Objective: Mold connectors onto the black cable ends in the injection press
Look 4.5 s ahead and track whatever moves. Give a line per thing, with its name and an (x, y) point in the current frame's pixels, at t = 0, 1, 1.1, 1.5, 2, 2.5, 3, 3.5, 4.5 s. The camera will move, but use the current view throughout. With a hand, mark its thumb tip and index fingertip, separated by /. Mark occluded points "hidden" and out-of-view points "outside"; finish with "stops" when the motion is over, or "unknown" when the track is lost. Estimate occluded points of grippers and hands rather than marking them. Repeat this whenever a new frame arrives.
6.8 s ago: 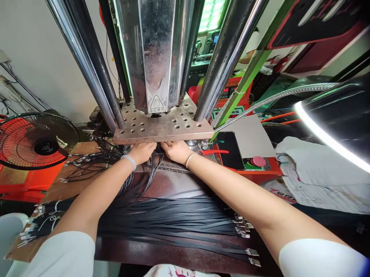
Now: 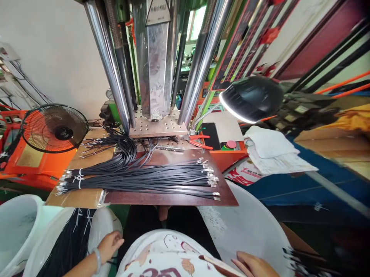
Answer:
slotted metal jig bar: (169, 149) (169, 149) (169, 149) (169, 149) (169, 149) (169, 149) (169, 149) (170, 165) (162, 163)
small bunch of black cables: hidden (182, 156) (186, 156) (190, 150) (168, 163) (162, 149) (168, 161) (169, 173) (170, 174)
left hand: (128, 240)/(123, 243) (177, 162)/(169, 163) (181, 162)/(173, 162) (191, 157)/(182, 158) (178, 150)/(182, 151) (170, 143)/(169, 146) (165, 152)/(171, 151) (162, 158)/(171, 161) (156, 154)/(157, 154)
right hand: (228, 259)/(243, 273) (218, 154)/(221, 151) (216, 153)/(219, 151) (200, 155)/(197, 147) (170, 151)/(167, 146) (173, 155)/(173, 148) (177, 155)/(173, 157) (178, 160)/(172, 162) (180, 164)/(172, 166)

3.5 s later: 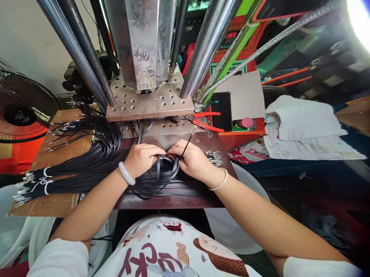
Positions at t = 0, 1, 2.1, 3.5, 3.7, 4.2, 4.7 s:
slotted metal jig bar: (164, 156) (153, 156) (176, 152) (162, 155) (169, 155) (169, 155) (166, 154)
small bunch of black cables: (162, 172) (163, 174) (165, 176) (167, 175) (170, 174) stops
left hand: (153, 152)/(165, 156) (143, 149)/(146, 146) (156, 158)/(161, 161) (68, 138)/(64, 129) (68, 137)/(64, 129) (66, 138)/(62, 129) (70, 137)/(68, 129)
right hand: (174, 154)/(166, 156) (177, 158)/(167, 160) (203, 164)/(202, 164) (185, 153)/(181, 156) (191, 185)/(195, 180) (222, 163)/(213, 166) (193, 149)/(188, 153)

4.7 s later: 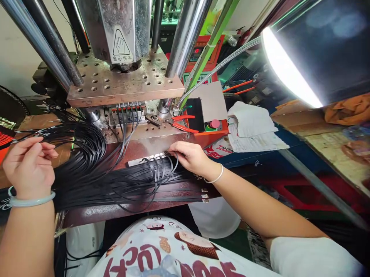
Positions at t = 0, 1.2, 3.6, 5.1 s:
slotted metal jig bar: (126, 117) (134, 118) (152, 135) (152, 135)
small bunch of black cables: (124, 142) (136, 145) (135, 143) (89, 144)
left hand: (45, 148)/(41, 139) (120, 117)/(120, 115) (137, 122)/(145, 140) (137, 223)/(127, 237)
right hand: (175, 152)/(171, 156) (143, 101)/(142, 106) (202, 146)/(198, 136) (170, 216)/(179, 227)

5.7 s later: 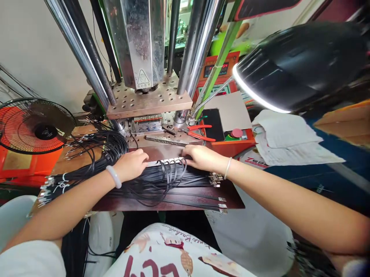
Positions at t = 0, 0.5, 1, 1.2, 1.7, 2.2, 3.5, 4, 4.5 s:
slotted metal jig bar: (166, 162) (149, 125) (147, 126) (147, 126) (149, 126) (147, 128) hidden hidden hidden
small bunch of black cables: (171, 178) (142, 144) (144, 145) (144, 145) (145, 147) (141, 150) stops
left hand: (148, 162)/(147, 162) (136, 116)/(138, 115) (138, 129)/(148, 122) (143, 125)/(148, 122) (138, 127)/(142, 125) (117, 213)/(120, 207) (112, 214)/(106, 220) unknown
right hand: (182, 158)/(182, 157) (164, 110)/(159, 111) (155, 128)/(149, 123) (153, 126)/(150, 124) (161, 125)/(158, 122) (207, 209)/(205, 208) unknown

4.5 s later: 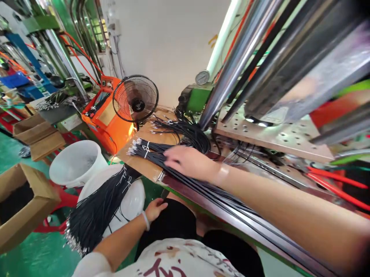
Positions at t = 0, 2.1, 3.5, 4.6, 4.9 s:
slotted metal jig bar: (275, 171) (275, 171) (273, 160) outside outside
small bunch of black cables: hidden hidden (261, 186) (322, 192) (305, 190)
left hand: (171, 201)/(173, 202) (170, 133)/(165, 133) (239, 176)/(237, 175) (309, 193)/(274, 182) (284, 191)/(268, 180)
right hand: (166, 166)/(169, 168) (304, 195)/(295, 194) (296, 172)/(285, 171) outside outside

